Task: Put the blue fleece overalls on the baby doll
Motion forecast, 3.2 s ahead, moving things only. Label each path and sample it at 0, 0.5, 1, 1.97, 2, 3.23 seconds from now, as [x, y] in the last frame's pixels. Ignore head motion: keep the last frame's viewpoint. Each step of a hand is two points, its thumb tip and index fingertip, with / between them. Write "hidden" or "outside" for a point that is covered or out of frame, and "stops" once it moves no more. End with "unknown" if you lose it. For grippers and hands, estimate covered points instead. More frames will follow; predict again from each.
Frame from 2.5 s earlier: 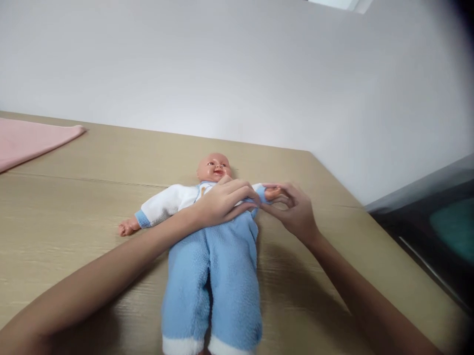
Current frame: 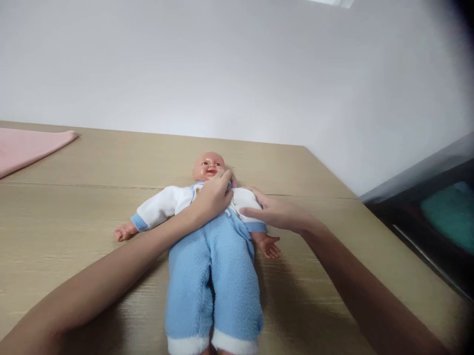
left hand: [224, 189]/[234, 187] [227, 189]/[235, 190] [195, 204]/[192, 206] [181, 210]/[181, 212] [181, 210]/[181, 211] [250, 213]/[251, 193]
right hand: [239, 207]/[234, 192] [269, 214]/[267, 207] [243, 223]/[250, 232] [245, 218]/[244, 215] [246, 219]/[244, 217] [268, 216]/[269, 197]

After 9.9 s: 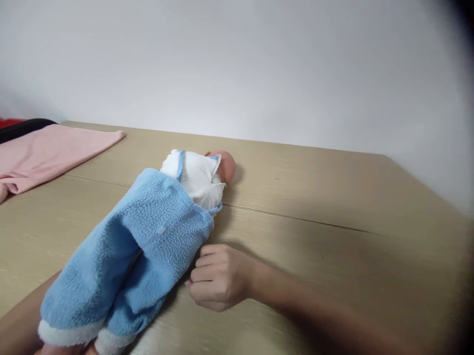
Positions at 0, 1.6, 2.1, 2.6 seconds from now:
right hand: [187, 289]/[208, 297] [247, 311]/[244, 287] [251, 313]/[244, 291] [277, 317]/[260, 304]

